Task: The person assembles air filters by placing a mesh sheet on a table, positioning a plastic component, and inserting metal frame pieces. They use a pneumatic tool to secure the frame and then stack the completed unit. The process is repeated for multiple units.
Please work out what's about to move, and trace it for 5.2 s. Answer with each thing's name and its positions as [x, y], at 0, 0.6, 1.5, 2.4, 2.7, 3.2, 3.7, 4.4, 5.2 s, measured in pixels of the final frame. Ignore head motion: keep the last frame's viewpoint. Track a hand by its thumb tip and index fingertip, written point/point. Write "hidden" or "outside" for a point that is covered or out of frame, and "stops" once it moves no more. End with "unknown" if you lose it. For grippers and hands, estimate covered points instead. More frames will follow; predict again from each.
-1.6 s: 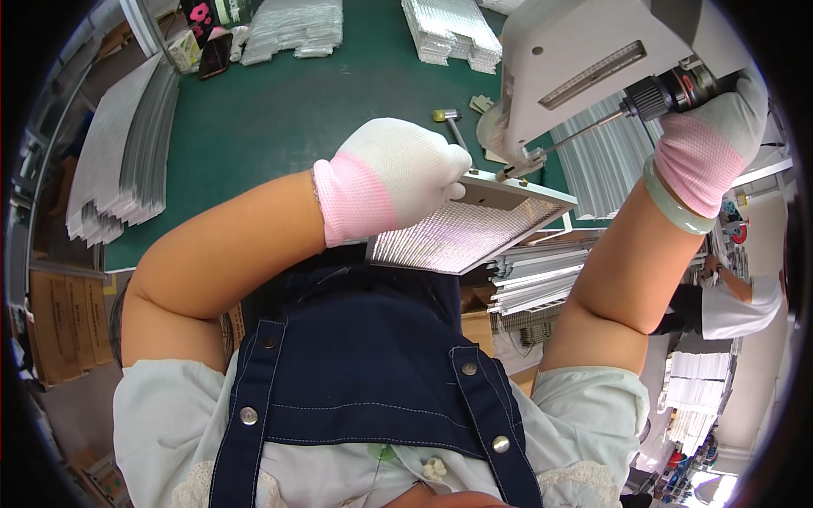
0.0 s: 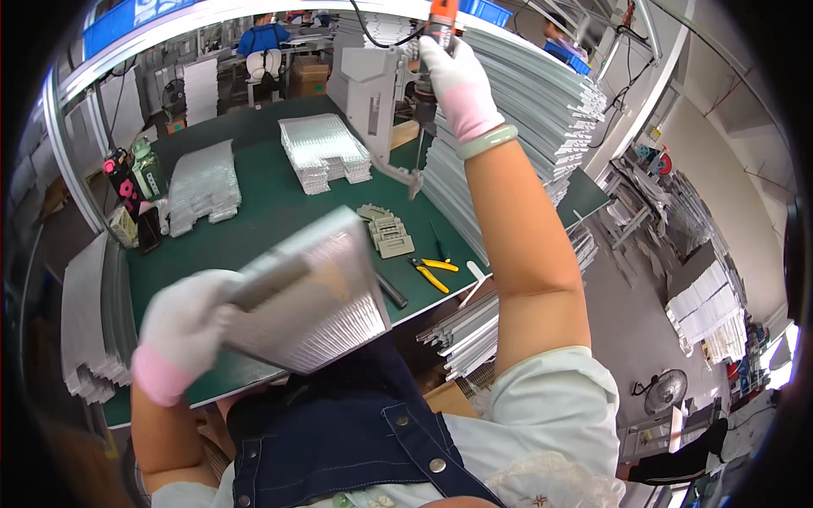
metal-framed mesh air filter: [311, 295] [482, 102] [499, 73] hidden hidden hidden hidden hidden hidden
orange power screwdriver with gray screw feeder: [409, 83] [433, 50] stops
notched silver mesh sheet: [83, 311] [83, 311] [83, 311] [79, 323] [60, 333] [231, 299] [231, 293] [231, 289] [222, 295]
notched silver mesh sheet: [203, 180] [203, 180] [203, 180] [203, 180] [203, 180] [203, 180] [203, 180] [180, 165] [225, 240]
left hand: [221, 312]/[228, 288] [313, 336]/[319, 285] [70, 353]/[55, 344] [80, 374]/[79, 377] [50, 354]/[48, 347] [249, 361]/[226, 353] [169, 210]/[156, 214] [140, 152]/[143, 149] [179, 299]/[183, 292]
right hand: [414, 44]/[425, 45] [580, 184]/[596, 164] [434, 212]/[431, 187] [336, 323]/[330, 302] [337, 327]/[331, 306] [276, 320]/[263, 286] [263, 336]/[251, 303] [263, 337]/[251, 303] [259, 253]/[257, 238]

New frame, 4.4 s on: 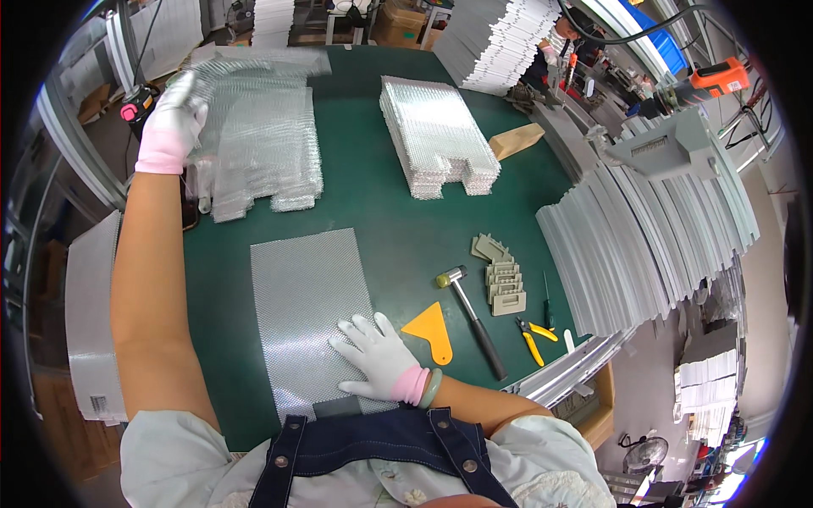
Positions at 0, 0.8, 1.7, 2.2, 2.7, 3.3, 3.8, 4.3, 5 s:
notched silver mesh sheet: [313, 320] [319, 372] hidden hidden hidden hidden hidden hidden hidden
notched silver mesh sheet: [254, 108] [326, 288] [328, 329] [326, 327] [326, 329] [326, 332] [327, 333] [325, 330] [323, 324]
left hand: [193, 84]/[199, 80] [250, 370]/[253, 352] [300, 373]/[268, 352] [294, 365]/[268, 352] [302, 384]/[274, 367] [297, 373]/[270, 359] [299, 370]/[271, 360] [293, 367]/[261, 342] [308, 392]/[286, 337]
right hand: [346, 383]/[336, 338] [407, 367]/[390, 313] [368, 360]/[397, 327] [369, 357]/[399, 327] [377, 374]/[404, 341] [373, 363]/[401, 331] [373, 358]/[400, 328] [372, 358]/[400, 327] [389, 272]/[392, 256]

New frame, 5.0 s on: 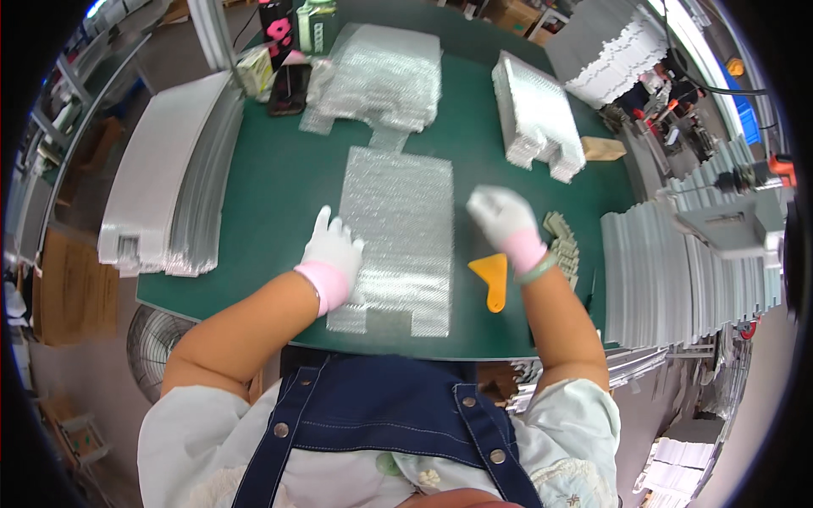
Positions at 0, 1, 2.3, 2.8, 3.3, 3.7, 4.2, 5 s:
notched silver mesh sheet: [396, 239] [396, 238] [394, 247] [382, 283] hidden hidden hidden hidden
notched silver mesh sheet: [540, 108] [539, 100] [491, 37] [418, 256] [394, 250] [394, 246] [393, 251] [401, 261]
left hand: [358, 299]/[355, 240] [358, 304]/[347, 250] [400, 299]/[391, 215] [354, 286]/[351, 258] [361, 269]/[331, 251] [354, 266]/[329, 242] [352, 274]/[333, 252] [357, 300]/[334, 284]
right hand: [477, 210]/[480, 199] [515, 121]/[536, 125] [547, 185]/[552, 144] [487, 294]/[519, 252] [428, 274]/[461, 244] [434, 278]/[459, 249] [434, 281]/[461, 248] [427, 308]/[460, 278]

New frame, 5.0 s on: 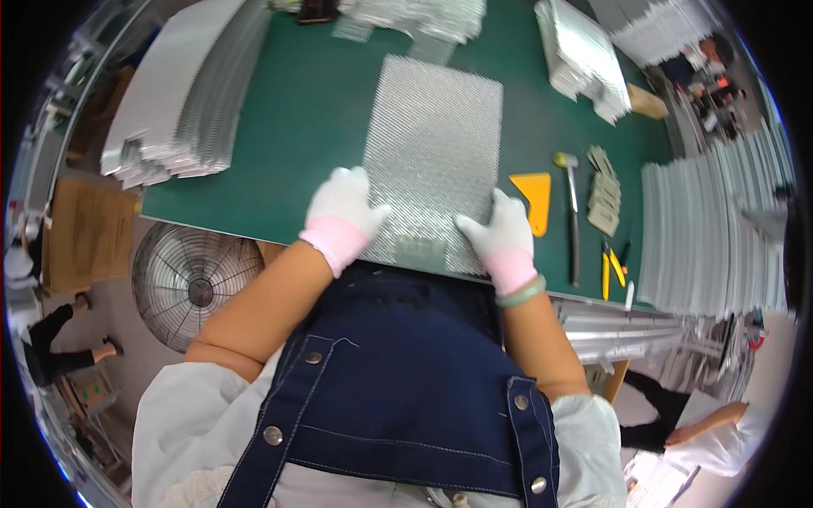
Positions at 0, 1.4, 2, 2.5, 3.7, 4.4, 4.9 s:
notched silver mesh sheet: [432, 163] [429, 179] [419, 180] [415, 178] [420, 174] [411, 175] [420, 169]
gray plastic latch handle: [603, 220] [597, 215] [419, 324] [410, 299] [412, 285] [403, 279] [415, 268]
left hand: [380, 204]/[355, 186] [374, 243]/[362, 230] [390, 268]/[383, 243] [369, 255]/[368, 280] [371, 246]/[381, 254] [372, 254]/[385, 256] [394, 240]/[401, 242]
right hand: [457, 220]/[495, 190] [592, 225]/[602, 208] [431, 328]/[433, 298] [430, 289]/[419, 289] [429, 280]/[415, 279] [423, 276]/[409, 273] [439, 258]/[428, 257]

